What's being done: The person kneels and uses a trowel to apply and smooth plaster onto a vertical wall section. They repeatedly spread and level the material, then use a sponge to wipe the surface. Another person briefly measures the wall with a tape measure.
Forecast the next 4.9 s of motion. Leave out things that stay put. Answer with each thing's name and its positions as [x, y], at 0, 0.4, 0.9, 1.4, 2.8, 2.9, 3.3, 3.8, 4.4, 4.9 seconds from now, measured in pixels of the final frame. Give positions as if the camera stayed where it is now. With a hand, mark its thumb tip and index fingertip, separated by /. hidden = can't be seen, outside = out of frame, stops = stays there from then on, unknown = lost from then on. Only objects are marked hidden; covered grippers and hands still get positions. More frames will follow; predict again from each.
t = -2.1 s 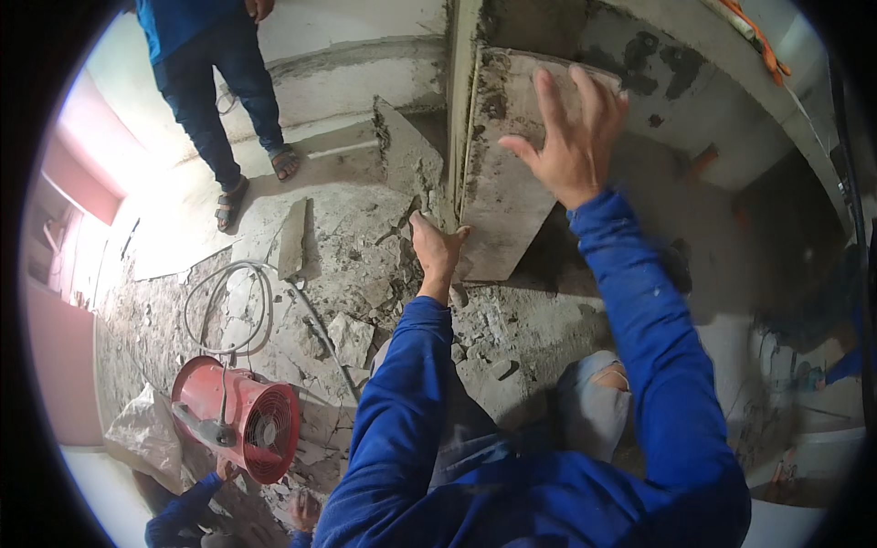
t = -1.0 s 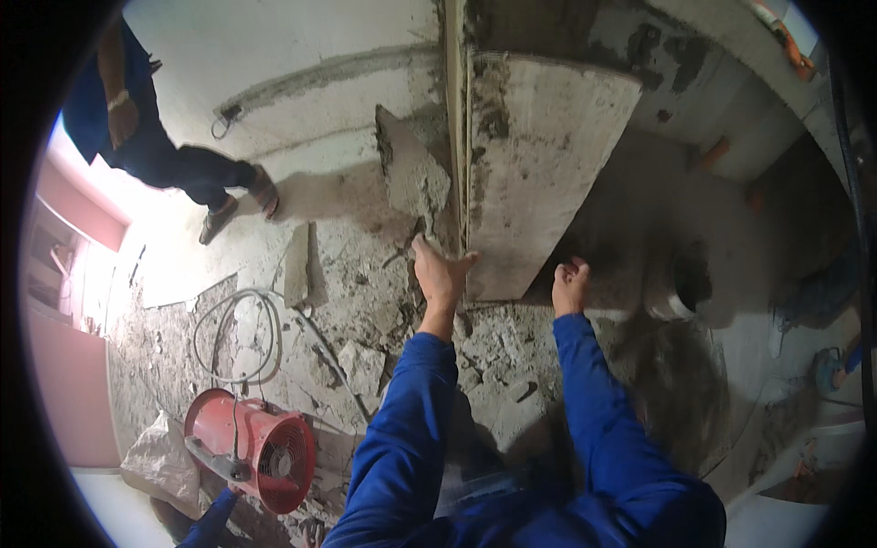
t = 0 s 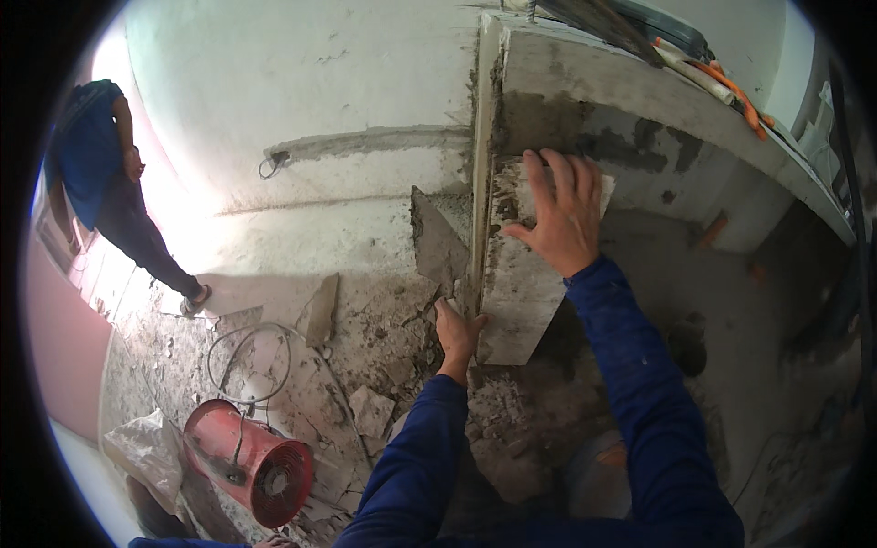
pointed metal trowel: [438, 247] [444, 242] [445, 245] [445, 246] [509, 196] [512, 198] [510, 207] [508, 213] [499, 228] [499, 247]
mortar-stained rectangular board: [529, 260] [524, 257] [519, 258] [519, 256] [499, 269] [498, 271] [497, 273] [497, 275] [487, 285] [481, 295]
left hand: [486, 318]/[445, 302] [488, 319]/[448, 302] [489, 319]/[450, 303] [489, 318]/[450, 304] [466, 313]/[465, 297] [468, 317]/[467, 302] [466, 327]/[459, 313] [466, 331]/[455, 325] [459, 337]/[446, 346] [469, 349]/[455, 356]
right hand: [510, 226]/[528, 157] [514, 234]/[531, 155] [519, 233]/[532, 153] [517, 234]/[530, 154] [559, 198]/[552, 156] [566, 196]/[552, 156] [570, 197]/[550, 155] [558, 193]/[547, 154] [524, 215]/[549, 152] [526, 219]/[550, 151]

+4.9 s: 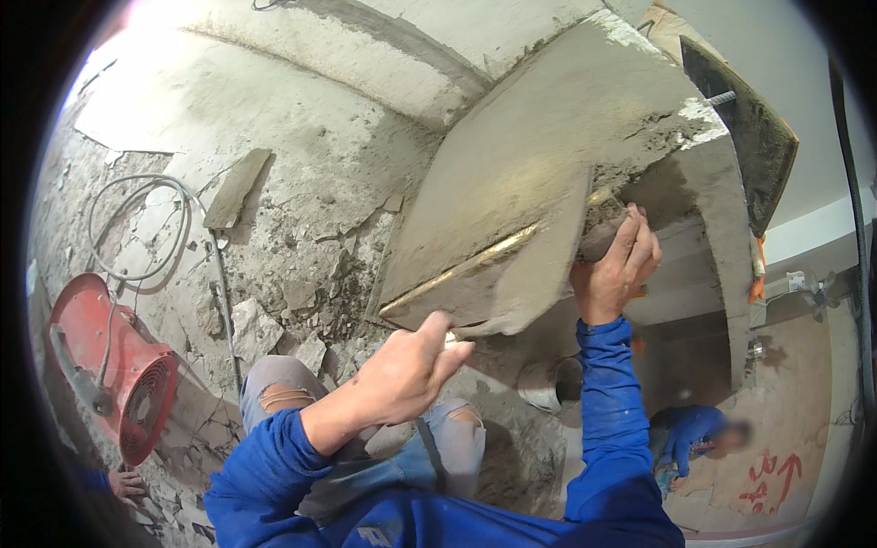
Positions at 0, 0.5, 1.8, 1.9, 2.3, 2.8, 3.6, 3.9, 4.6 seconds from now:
pointed metal trowel: [543, 263] [517, 273] [377, 357] [377, 356] [370, 335] [376, 338] [379, 338] [403, 334] [419, 331]
mortar-stained rectangular board: [480, 289] [469, 291] [522, 282] [522, 282] [524, 277] [519, 278] [515, 280] [510, 281] [508, 280]
left hand: [463, 355]/[433, 349] [442, 362]/[417, 362] [363, 407]/[358, 404] [366, 406]/[359, 404] [350, 380]/[343, 370] [362, 368]/[346, 383] [363, 374]/[347, 387] [374, 398]/[354, 401] [383, 399]/[363, 397]

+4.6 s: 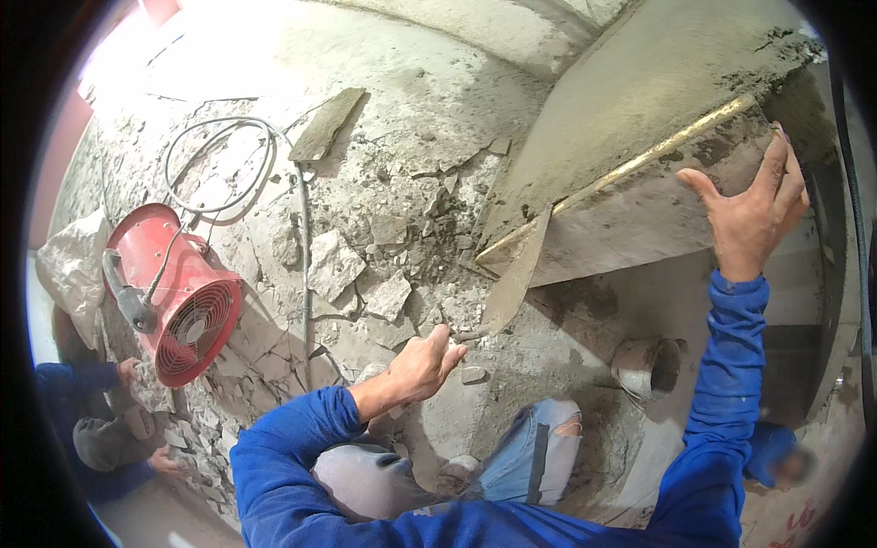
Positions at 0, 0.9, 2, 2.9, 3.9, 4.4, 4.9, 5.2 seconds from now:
pointed metal trowel: [517, 277] [509, 266] [495, 262] [548, 236] [515, 242] [472, 263] [476, 262] [490, 248]
mortar-stained rectangular board: [630, 214] [643, 211] [624, 219] [632, 234] stops
left hand: [462, 350]/[440, 345] [464, 337]/[447, 327] [458, 314]/[444, 322] [486, 297]/[476, 297] [468, 290]/[461, 300] [446, 297]/[437, 307] [447, 294]/[439, 305] [456, 290]/[448, 300]
right hand: [682, 170]/[769, 123] [680, 170]/[767, 122] [700, 175]/[786, 135] [721, 181]/[799, 143] [730, 187]/[808, 148] [735, 187]/[810, 146] [731, 190]/[807, 145] [736, 190]/[812, 151]

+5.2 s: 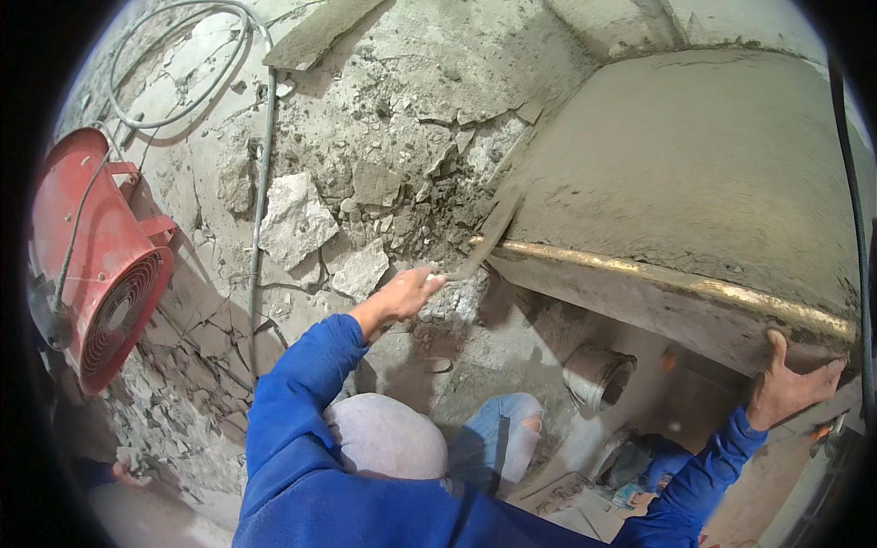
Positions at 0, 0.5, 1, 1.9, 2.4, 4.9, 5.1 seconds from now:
pointed metal trowel: [493, 236] [475, 237] [471, 237] [448, 186] [445, 197] [418, 303] [432, 243]
mortar-stained rectangular board: [663, 304] [664, 303] [678, 311] [722, 323] [722, 324] hidden [664, 299]
left hand: [443, 278]/[428, 282] [438, 269]/[422, 275] [439, 270]/[420, 279] [399, 237]/[402, 217] [400, 232]/[403, 220] [358, 349]/[355, 326] [389, 302]/[381, 284]

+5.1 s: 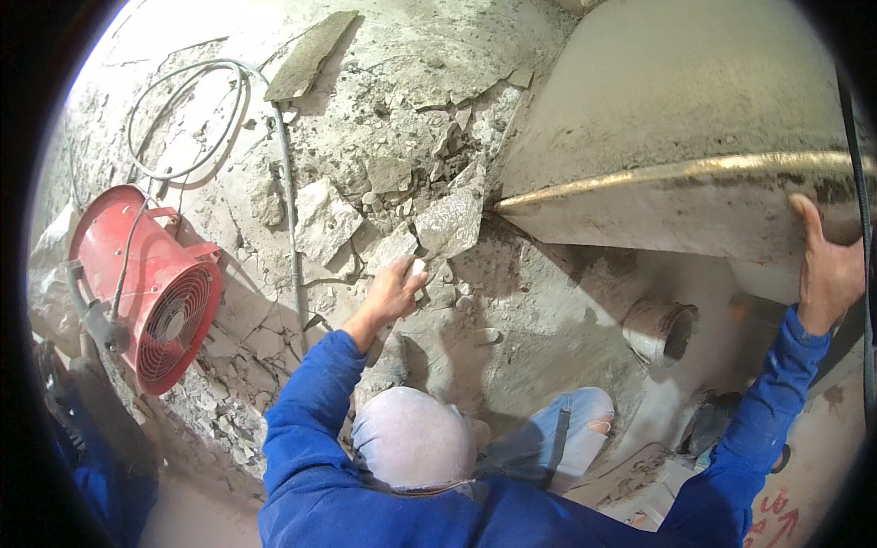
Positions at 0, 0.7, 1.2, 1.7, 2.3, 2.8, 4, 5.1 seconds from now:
pointed metal trowel: [454, 216] [536, 169] [591, 163] [615, 169] [568, 168] [586, 175] [505, 174] [440, 178]
mortar-stained rectangular board: [678, 210] [681, 216] [690, 220] [689, 230] [682, 235] [678, 240] [677, 242] [743, 202]
left hand: [422, 278]/[414, 265] [460, 227]/[475, 232] [511, 208]/[504, 225] [514, 216]/[506, 237] [499, 213]/[495, 234] [501, 215]/[497, 236] [467, 211]/[465, 231] [400, 236]/[402, 255]

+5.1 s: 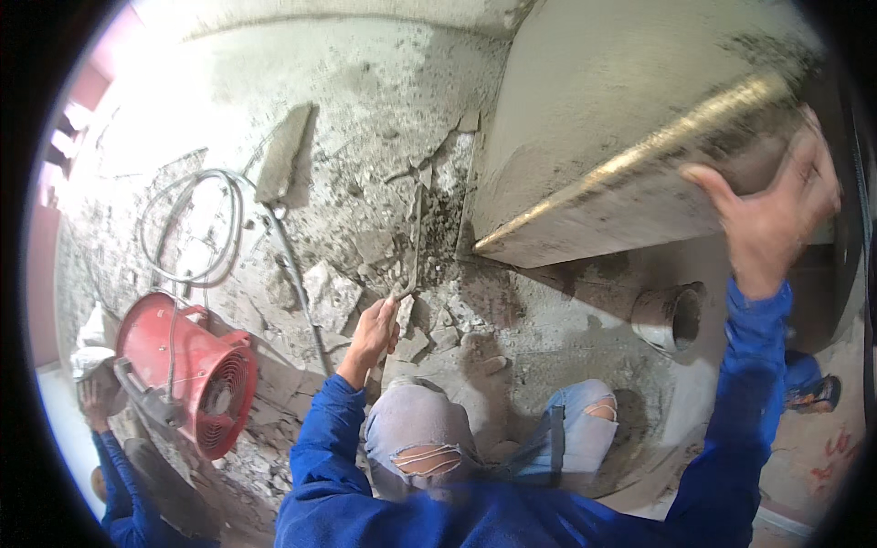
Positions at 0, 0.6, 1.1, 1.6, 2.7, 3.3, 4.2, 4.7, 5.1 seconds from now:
pointed metal trowel: [415, 240] [439, 227] [558, 205] [626, 155] [657, 98] [439, 152] [441, 171] [486, 147] [500, 137]
mortar-stained rectangular board: [641, 195] [654, 218] [643, 218] [659, 213] [657, 218] [660, 252] [754, 189] [733, 171] [740, 170]
left hand: [393, 297]/[400, 311] [410, 312]/[410, 332] [489, 296]/[480, 320] [511, 294]/[502, 319] [541, 332]/[549, 306] [438, 358]/[457, 362] [439, 361]/[457, 359] [465, 334]/[480, 327] [474, 318]/[486, 321]
right hand: [691, 163]/[798, 104] [665, 143]/[775, 83] [667, 147]/[772, 84] [666, 148]/[769, 84] [654, 148]/[752, 80] [681, 181]/[764, 125] unknown

